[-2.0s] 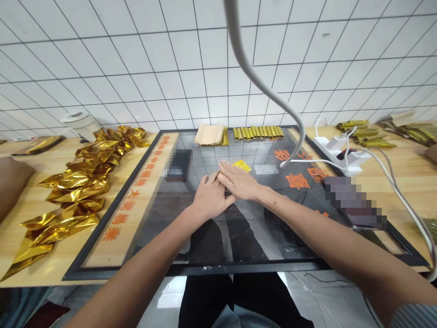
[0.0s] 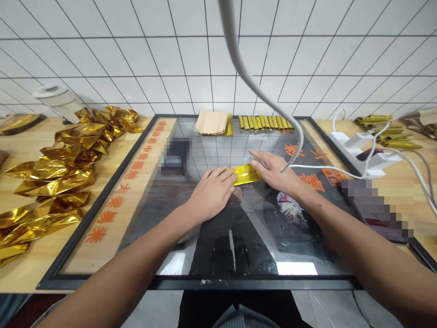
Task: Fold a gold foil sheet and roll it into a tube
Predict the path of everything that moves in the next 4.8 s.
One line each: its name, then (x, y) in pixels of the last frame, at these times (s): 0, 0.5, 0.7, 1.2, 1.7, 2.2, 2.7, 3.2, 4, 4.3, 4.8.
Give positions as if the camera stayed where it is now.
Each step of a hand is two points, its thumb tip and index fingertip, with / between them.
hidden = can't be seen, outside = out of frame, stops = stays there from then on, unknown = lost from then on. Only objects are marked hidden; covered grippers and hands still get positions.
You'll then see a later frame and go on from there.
folded gold foil sheet: (244, 174) (238, 180) (236, 182) (243, 180) (247, 169) (242, 182) (245, 178) (245, 173) (248, 168) (243, 180) (248, 167)
left hand: (234, 187)/(239, 179) (218, 178)/(227, 174) (221, 181)/(230, 181) (247, 207)/(245, 194) (248, 213)/(246, 188) (248, 214)/(245, 188) (248, 215)/(244, 190) (251, 220)/(245, 189) stops
right hand: (253, 161)/(247, 152) (250, 174)/(247, 172) (247, 179)/(246, 183) (253, 164)/(250, 168) (239, 197)/(226, 175) (245, 179)/(236, 163) (254, 170)/(248, 156) (250, 203)/(238, 179) (241, 195)/(229, 174) (249, 174)/(239, 162) (244, 194)/(234, 174)

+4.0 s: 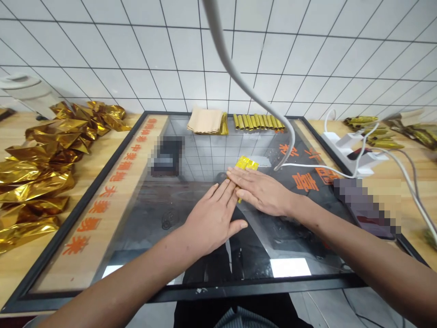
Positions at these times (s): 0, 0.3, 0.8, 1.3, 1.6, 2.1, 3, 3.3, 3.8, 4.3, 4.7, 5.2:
folded gold foil sheet: (244, 168) (240, 179) (245, 166) (239, 179) (239, 180) (238, 179) (241, 176) (238, 176) (235, 174) (240, 174) stops
left hand: (249, 221)/(242, 188) (248, 222)/(240, 190) (248, 221)/(241, 188) (243, 230)/(237, 198) (240, 229)/(236, 199) (238, 229)/(234, 201) (232, 169)/(232, 160) (242, 160)/(244, 150) (236, 161)/(239, 153) (228, 170)/(235, 167) (231, 188)/(242, 185) (236, 195)/(243, 187)
right hand: (238, 195)/(225, 174) (246, 174)/(236, 161) (241, 194)/(231, 173) (245, 186)/(235, 168) (246, 185)/(236, 168) (245, 186)/(234, 168) (264, 164)/(259, 151) (265, 164)/(258, 152) (262, 167)/(254, 154) (259, 173)/(251, 169) (259, 188)/(249, 187) (258, 191)/(250, 192)

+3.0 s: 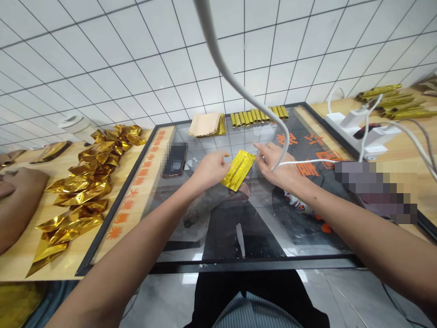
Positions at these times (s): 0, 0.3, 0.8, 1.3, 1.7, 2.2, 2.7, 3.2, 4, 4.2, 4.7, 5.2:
left hand: (228, 165)/(229, 157) (239, 156)/(240, 146) (233, 157)/(236, 149) (222, 166)/(229, 163) (227, 182)/(238, 178) (232, 188)/(239, 180) (238, 190)/(240, 179) (239, 185)/(240, 177) (237, 182)/(238, 179) (237, 181)/(238, 178) (232, 186)/(233, 179) (229, 180)/(231, 180)
right hand: (258, 156)/(254, 145) (260, 157)/(253, 146) (256, 160)/(249, 149) (253, 166)/(245, 163) (252, 180)/(244, 179) (251, 182)/(246, 184) (249, 179)/(247, 182) (248, 177)/(247, 180) (250, 178)/(242, 177) stops

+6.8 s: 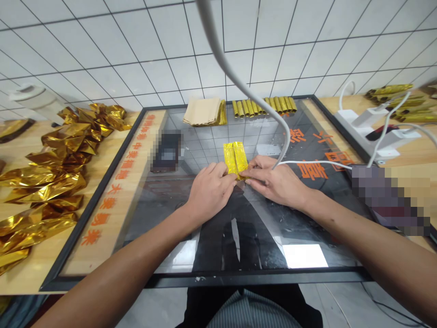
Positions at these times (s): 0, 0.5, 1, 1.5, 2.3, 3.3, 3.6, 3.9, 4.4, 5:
left hand: (233, 181)/(233, 181) (234, 182)/(235, 179) (231, 180)/(233, 181) (231, 174)/(230, 181) (227, 172)/(225, 179) (234, 182)/(238, 175) (233, 186)/(240, 176) (231, 187)/(240, 176) (232, 186)/(240, 174) (231, 184)/(230, 178)
right hand: (250, 180)/(241, 178) (250, 180)/(240, 176) (248, 178)/(241, 178) (244, 172)/(244, 176) (244, 170)/(247, 176) (245, 176)/(240, 172) stops

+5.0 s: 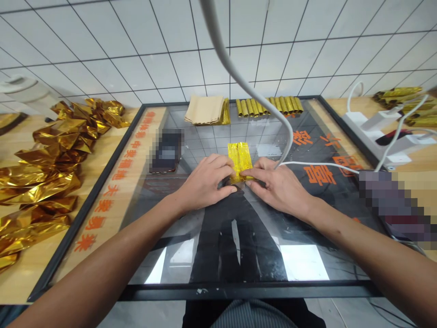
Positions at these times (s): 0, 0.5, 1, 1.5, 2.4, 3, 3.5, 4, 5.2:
left hand: (235, 187)/(234, 181) (240, 180)/(238, 181) (243, 177)/(242, 182) (243, 175)/(239, 186) (235, 172)/(229, 184) (233, 173)/(227, 181) (231, 172)/(226, 181) (230, 174)/(226, 182) (236, 177)/(242, 183)
right hand: (251, 181)/(242, 177) (250, 181)/(242, 177) (249, 180)/(242, 177) (248, 174)/(250, 180) (248, 171)/(249, 179) (249, 171)/(254, 177) (249, 172)/(254, 176) (248, 172)/(254, 175) (249, 172)/(254, 170)

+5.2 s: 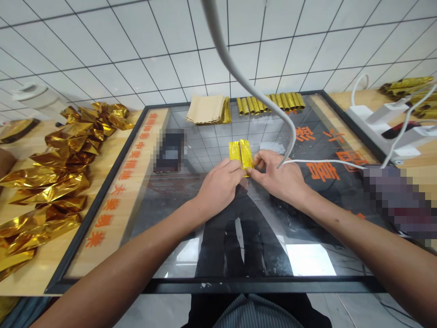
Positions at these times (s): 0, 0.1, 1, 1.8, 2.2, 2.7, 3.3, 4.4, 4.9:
left hand: (238, 175)/(244, 181) (238, 177)/(244, 181) (241, 183)/(251, 178) (241, 184)/(251, 178) (242, 184)/(252, 177) (243, 183)/(249, 180) (240, 182)/(250, 180) stops
right hand: (251, 169)/(256, 167) (251, 169)/(256, 167) (257, 166)/(260, 170) (260, 165)/(261, 171) (255, 164)/(260, 170) (260, 166)/(260, 168) (268, 172)/(254, 175) unknown

